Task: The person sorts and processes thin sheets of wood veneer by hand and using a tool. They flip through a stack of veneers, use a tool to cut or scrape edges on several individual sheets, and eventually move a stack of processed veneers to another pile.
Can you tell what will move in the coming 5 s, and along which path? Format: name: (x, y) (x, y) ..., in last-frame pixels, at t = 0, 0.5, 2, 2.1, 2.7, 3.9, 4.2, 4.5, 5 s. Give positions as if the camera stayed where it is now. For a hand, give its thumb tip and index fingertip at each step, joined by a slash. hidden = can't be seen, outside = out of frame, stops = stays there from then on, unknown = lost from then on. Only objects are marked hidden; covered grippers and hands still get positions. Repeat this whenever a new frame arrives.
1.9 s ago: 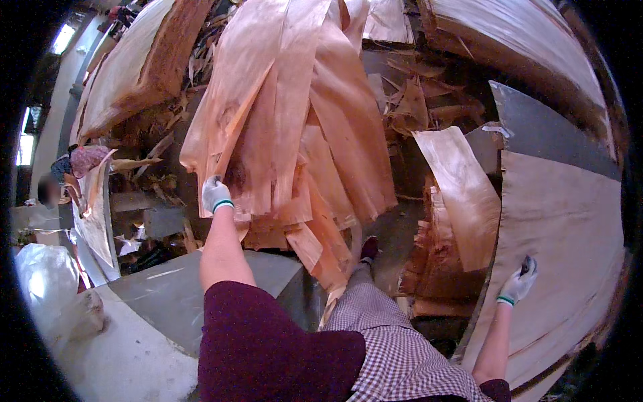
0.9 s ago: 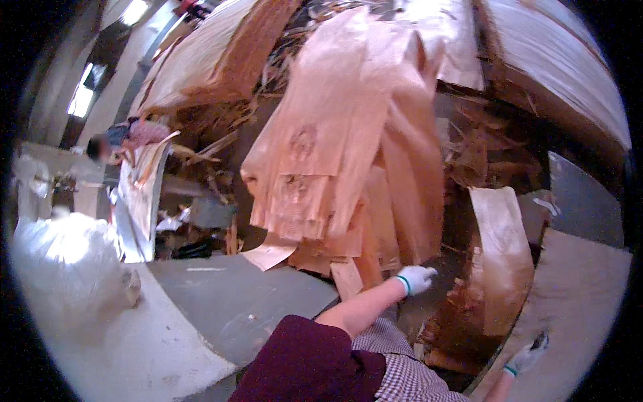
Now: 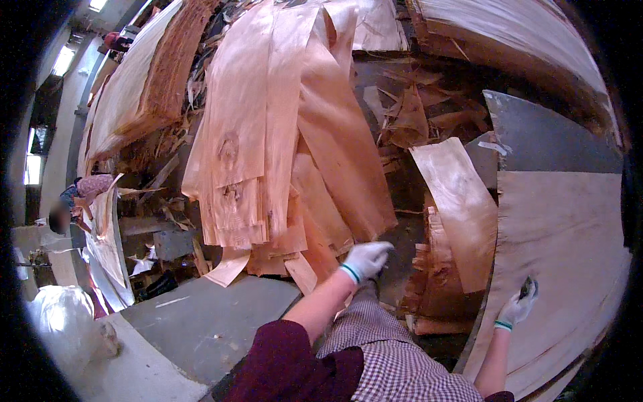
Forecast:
black utility knife: (525, 288) (528, 291) hidden hidden outside (555, 390) (564, 356) (554, 366) (559, 358)
orange veneer sheet with knot hole: (241, 100) (241, 100) (506, 355) (504, 360) outside (523, 383) (527, 352) (517, 361) (517, 361)
left hand: (385, 255)/(390, 248) (271, 188)/(266, 178) unknown
right hand: (522, 293)/(532, 281) (526, 295)/(535, 282) outside outside outside unknown

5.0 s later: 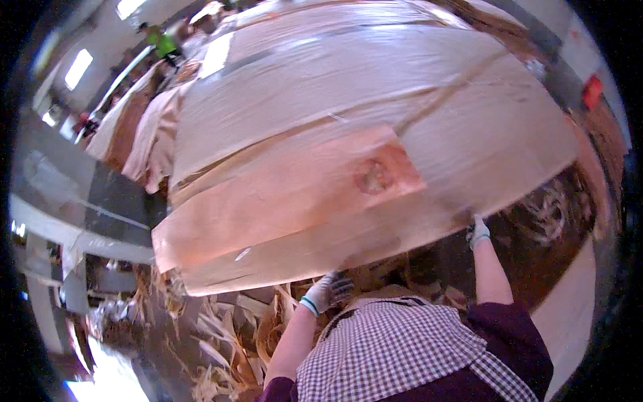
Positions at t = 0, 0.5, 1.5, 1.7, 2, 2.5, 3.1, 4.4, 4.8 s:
black utility knife: (471, 231) (446, 229) (365, 222) (355, 213) (351, 190) (311, 161) (324, 142) (387, 145) (382, 152)
orange veneer sheet with knot hole: (291, 196) (291, 196) (289, 198) (283, 203) (280, 206) (283, 210) (274, 210) (282, 158) (283, 159)
left hand: (337, 268)/(349, 272) (376, 270)/(381, 270) (250, 253)/(244, 242) (227, 250)/(225, 235) (216, 228)/(214, 216) (238, 206)/(228, 184) (216, 192)/(217, 186) (257, 201)/(258, 189) (249, 207)/(252, 193)
right hand: (479, 213)/(476, 220) (475, 213)/(471, 218) (364, 224)/(355, 207) (349, 218)/(343, 207) (350, 193)/(351, 188) (310, 162)/(308, 156) (325, 144)/(320, 137) (385, 146)/(385, 142) (380, 153)/(380, 148)

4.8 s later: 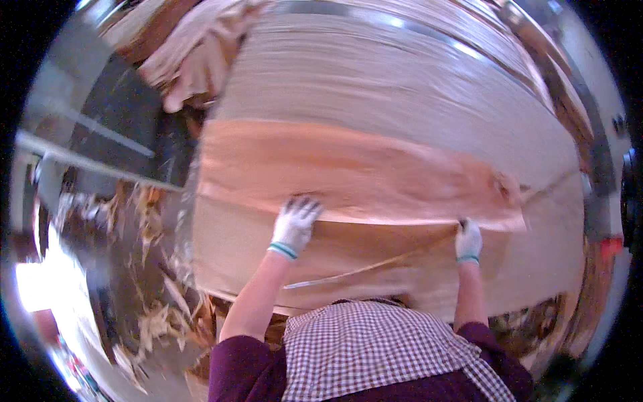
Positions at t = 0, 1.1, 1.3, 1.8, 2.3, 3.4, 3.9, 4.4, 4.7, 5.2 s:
black utility knife: (463, 226) (397, 145) (411, 160) (427, 174) (406, 136) (353, 130) (210, 159) (312, 169) (430, 176) (344, 115)
orange veneer sheet with knot hole: (367, 176) (352, 201) (353, 206) (347, 212) (352, 181) (361, 196) stops
left hand: (309, 222)/(319, 207) (242, 148)/(237, 132) (260, 172)/(258, 164) (257, 182)/(254, 173) (256, 153)/(243, 136) (222, 180)/(211, 168) (220, 180)/(211, 169) (253, 158)/(241, 140) (264, 159)/(252, 142) (241, 142)/(229, 131)
right hand: (461, 226)/(463, 220) (400, 148)/(401, 143) (410, 160)/(411, 153) (425, 173)/(423, 163) (406, 138)/(408, 133) (360, 141)/(353, 129) (219, 163)/(224, 161) (328, 179)/(328, 176) (440, 186)/(436, 181) (348, 122)/(348, 118)

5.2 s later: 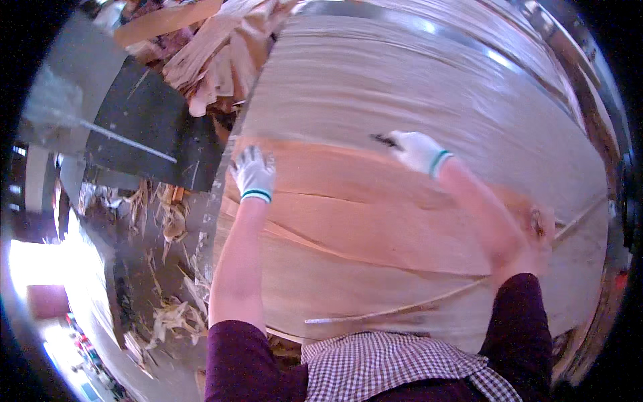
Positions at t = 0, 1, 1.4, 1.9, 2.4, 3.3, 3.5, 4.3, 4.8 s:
black utility knife: (387, 141) (494, 215) (483, 184) (486, 188) (463, 168) (472, 310) (454, 245) (309, 332) (179, 285)
orange veneer sheet with knot hole: (382, 206) (382, 206) (382, 206) (382, 206) (380, 214) (409, 237) (404, 233) (327, 290) (327, 290)
left hand: (270, 162)/(257, 148) (261, 165)/(251, 155) (259, 163)/(248, 153) (257, 162)/(246, 151) (250, 167)/(241, 157) (234, 172)/(223, 157) (221, 261)/(212, 247) (182, 259)/(185, 254) (119, 218)/(118, 207)
right hand: (392, 150)/(392, 144) (493, 221)/(497, 220) (490, 191)/(489, 184) (487, 197)/(486, 183) (478, 181)/(476, 172) (473, 312)/(478, 306) (450, 259)/(459, 245) (301, 331)/(302, 325) (172, 280)/(173, 277)

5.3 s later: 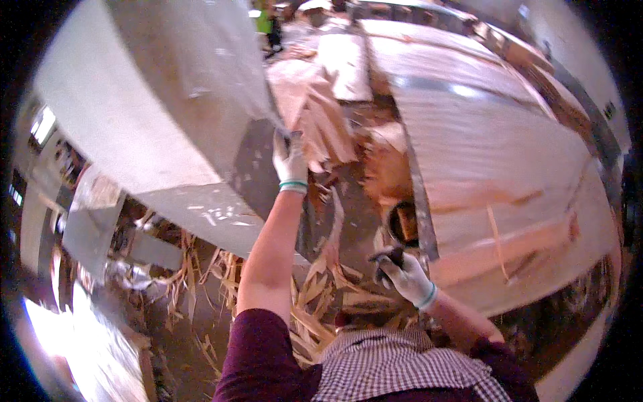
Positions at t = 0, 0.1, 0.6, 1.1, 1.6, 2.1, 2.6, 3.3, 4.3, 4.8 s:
black utility knife: (387, 257) (385, 255) (393, 232) (380, 286) (413, 305) (443, 321) (469, 335) (513, 248) (443, 194) (434, 186)
white paper tape strip: (278, 121) (283, 139) (307, 190) (350, 294) (371, 343) (381, 367) (421, 344) (499, 276) (441, 230) (434, 240)
left hand: (296, 139)/(277, 131) (305, 161)/(305, 152) (326, 269)/(345, 269) (367, 277)/(378, 255) (380, 218)/(394, 198) (382, 247)/(385, 242) (449, 328)/(450, 321) (488, 232)/(489, 231) (405, 177)/(400, 179) (392, 174)/(387, 177)
right hand: (380, 262)/(371, 262) (376, 253)/(369, 249) (374, 237)/(368, 240) (381, 271)/(375, 280) (394, 241)/(390, 242) (393, 400)/outside (466, 337)/(461, 336) (511, 252)/(509, 251) (436, 188)/(434, 189) (426, 185)/(424, 189)

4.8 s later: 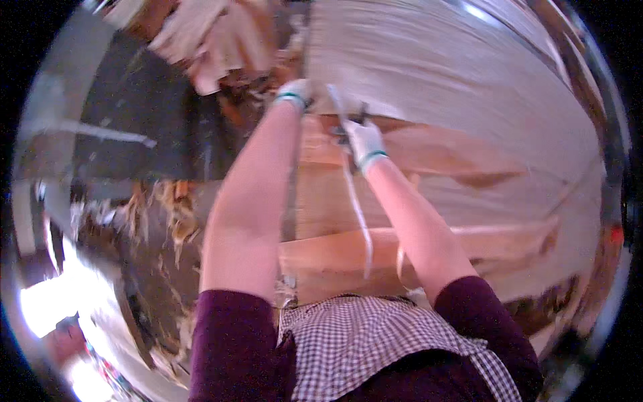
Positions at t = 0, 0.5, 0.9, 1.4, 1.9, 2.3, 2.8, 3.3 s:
black utility knife: (360, 123) (376, 133) (372, 130) (357, 146) (390, 156) (376, 142) stops
white paper tape strip: (352, 191) (363, 188) (361, 184) (350, 191) (358, 209) (352, 196) stops
left hand: (318, 92)/(315, 94) (335, 101)/(324, 109) (323, 99)/(320, 101) (332, 123)/(335, 91) (311, 118)/(316, 110) (317, 146)/(318, 153) (322, 139)/(320, 143) (332, 139)/(334, 146)
right hand: (345, 119)/(343, 122) (365, 122)/(365, 123) (359, 121)/(359, 122) (348, 125)/(344, 130) (372, 145)/(373, 148) (364, 142)/(364, 145) stops

